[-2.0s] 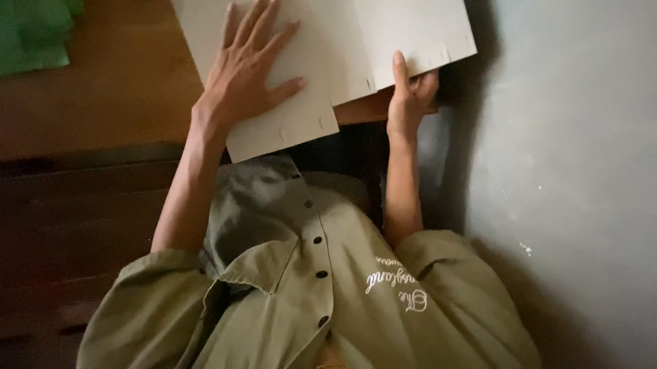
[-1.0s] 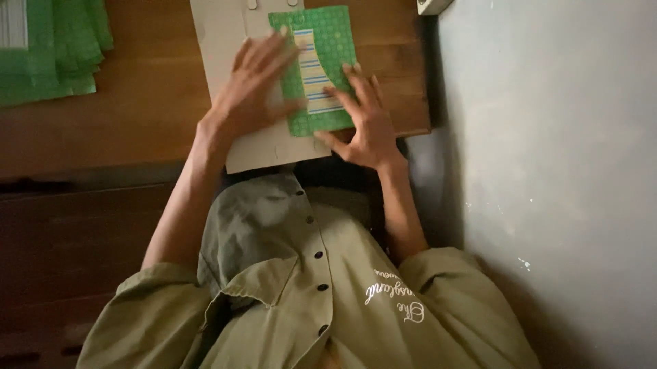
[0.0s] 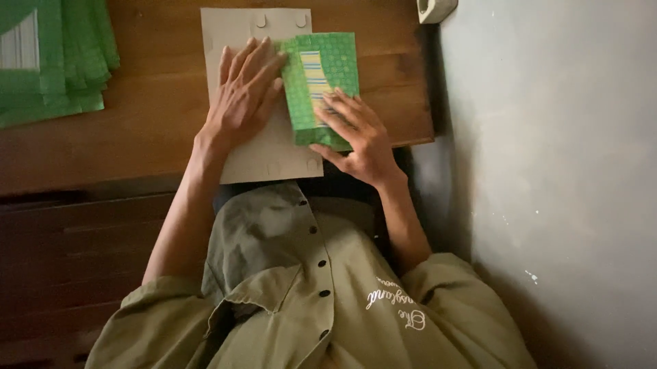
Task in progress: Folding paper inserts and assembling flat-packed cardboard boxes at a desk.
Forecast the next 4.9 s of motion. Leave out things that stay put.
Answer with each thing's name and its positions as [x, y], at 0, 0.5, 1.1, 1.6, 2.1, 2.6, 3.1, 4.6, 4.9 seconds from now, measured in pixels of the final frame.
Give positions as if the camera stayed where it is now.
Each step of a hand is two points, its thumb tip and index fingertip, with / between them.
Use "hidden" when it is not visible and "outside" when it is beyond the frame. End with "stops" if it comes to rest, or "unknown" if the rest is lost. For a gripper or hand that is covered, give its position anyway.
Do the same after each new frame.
green printed cardboard box blank: [282, 92] [298, 95] [258, 95] [252, 92] [253, 90] [256, 94] [253, 92] [259, 99] [259, 96]
left hand: [278, 82]/[283, 51] [269, 101]/[268, 49] [361, 119]/[371, 89] [353, 122]/[356, 82] [353, 120]/[357, 83] [352, 119]/[357, 82] [353, 115]/[357, 78] stops
right hand: [313, 144]/[319, 109] [427, 121]/[432, 91] [365, 124]/[362, 111] [363, 98]/[377, 74] [368, 72]/[381, 53] [363, 123]/[369, 95] [358, 128]/[365, 98] [365, 92]/[376, 80] [369, 68]/[382, 62]

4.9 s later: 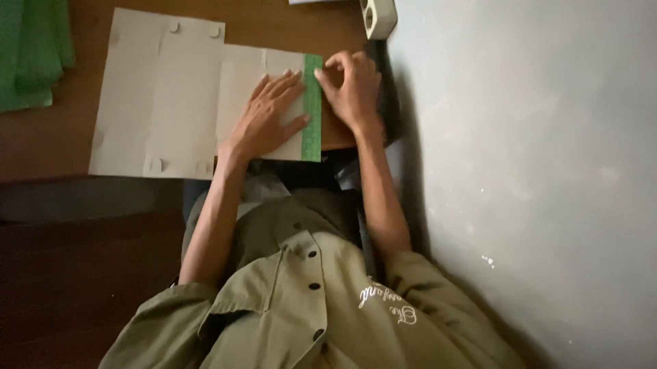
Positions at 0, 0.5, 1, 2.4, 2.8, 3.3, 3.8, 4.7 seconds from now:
green printed cardboard box blank: [208, 99] [208, 103] [203, 101] [217, 59] [222, 97] stops
left hand: [307, 118]/[307, 86] [309, 124]/[304, 88] [306, 120]/[305, 87] [275, 102]/[243, 54] [312, 118]/[298, 81] [306, 121]/[302, 86] [314, 125]/[315, 95] [313, 127]/[314, 94]
right hand: [318, 75]/[329, 70] [307, 131]/[319, 93] [313, 100]/[322, 78] [349, 74]/[348, 80] [347, 87]/[337, 86] [320, 102]/[321, 85] [322, 66]/[331, 61] [322, 118]/[324, 92]

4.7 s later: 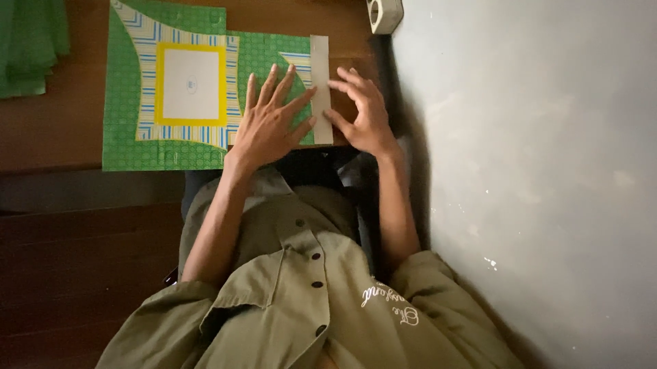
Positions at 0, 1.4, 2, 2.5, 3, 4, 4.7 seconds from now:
green printed cardboard box blank: [223, 87] [224, 85] [223, 87] [240, 68] [245, 22] [258, 50] [262, 51]
left hand: [316, 120]/[317, 86] [316, 120]/[317, 87] [292, 102]/[286, 65] [124, 50]/[108, 28] outside [286, 116]/[271, 73] [302, 116]/[272, 74]
right hand: [324, 111]/[327, 84] [328, 66]/[337, 50] [337, 91]/[326, 75] [344, 160]/[295, 130] [276, 116]/[254, 113] [317, 106]/[323, 88] [311, 121]/[310, 91]

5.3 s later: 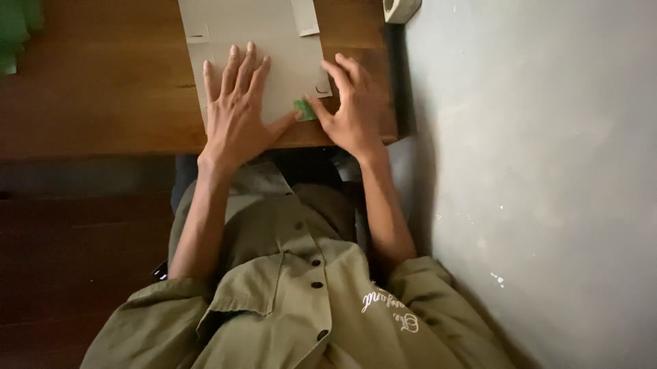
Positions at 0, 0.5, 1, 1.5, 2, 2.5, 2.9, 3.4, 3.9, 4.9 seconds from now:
green printed cardboard box blank: [251, 26] [246, 24] [247, 22] [246, 20] [247, 20] [243, 14] [243, 12] [241, 10] [240, 11] [246, 4]
left hand: [300, 112]/[267, 57] [298, 110]/[264, 55] [297, 110]/[264, 56] [297, 111]/[263, 55] [297, 111]/[264, 58] [244, 125]/[205, 93] [244, 126]/[208, 98] [227, 112]/[198, 90] [241, 99]/[187, 57] [234, 83]/[207, 45]
right hand: [307, 97]/[322, 64] [308, 104]/[318, 62] [309, 105]/[317, 67] [304, 87]/[314, 68] [309, 104]/[311, 74] [306, 108]/[277, 68] [301, 115]/[275, 74] [302, 116]/[273, 76] [298, 110]/[273, 74] [295, 111]/[274, 75]

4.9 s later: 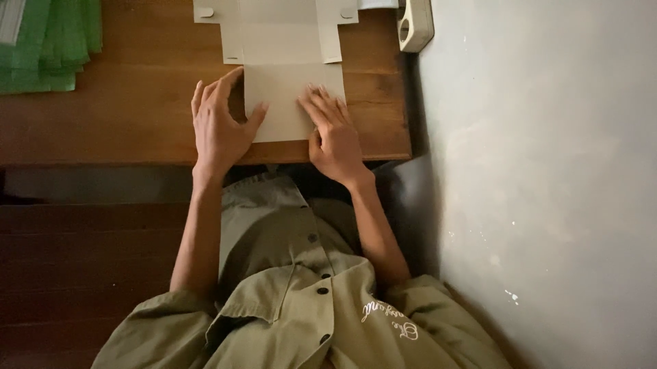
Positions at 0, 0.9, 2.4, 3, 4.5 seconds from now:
left hand: [264, 103]/[243, 70] [264, 104]/[254, 84] [252, 97]/[250, 87] [269, 100]/[261, 70] [252, 100]/[252, 57]
right hand: [317, 129]/[300, 97] [302, 133]/[290, 99] [265, 122]/[272, 92] stops

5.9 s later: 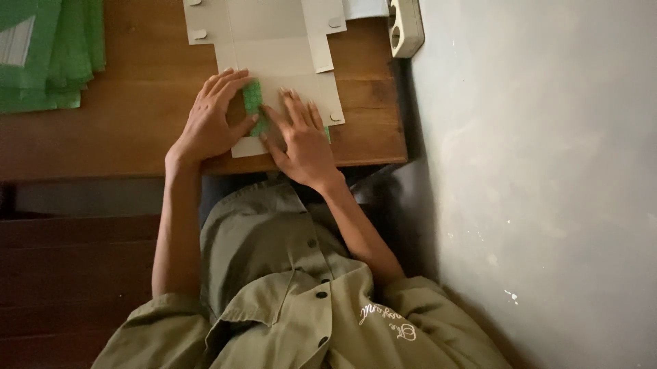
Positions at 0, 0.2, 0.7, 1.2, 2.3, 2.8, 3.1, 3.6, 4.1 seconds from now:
green printed cardboard box blank: [269, 44] [269, 42] [273, 45] [268, 48] [266, 54] [257, 61] [294, 80] [278, 117] [289, 91]
left hand: [254, 118]/[251, 78] [254, 117]/[253, 82] [255, 120]/[252, 80] [245, 118]/[251, 76] [240, 133]/[242, 114] [239, 100]/[226, 97] [211, 71]/[182, 63] [225, 57]/[215, 31] [217, 50]/[208, 48]
right hand: [261, 136]/[262, 106] [260, 135]/[262, 106] [262, 136]/[263, 109] [309, 134]/[281, 123] [348, 115]/[327, 110] [377, 95]/[350, 91] [368, 102]/[371, 106] [340, 81]/[338, 80] [378, 48]/[374, 42]

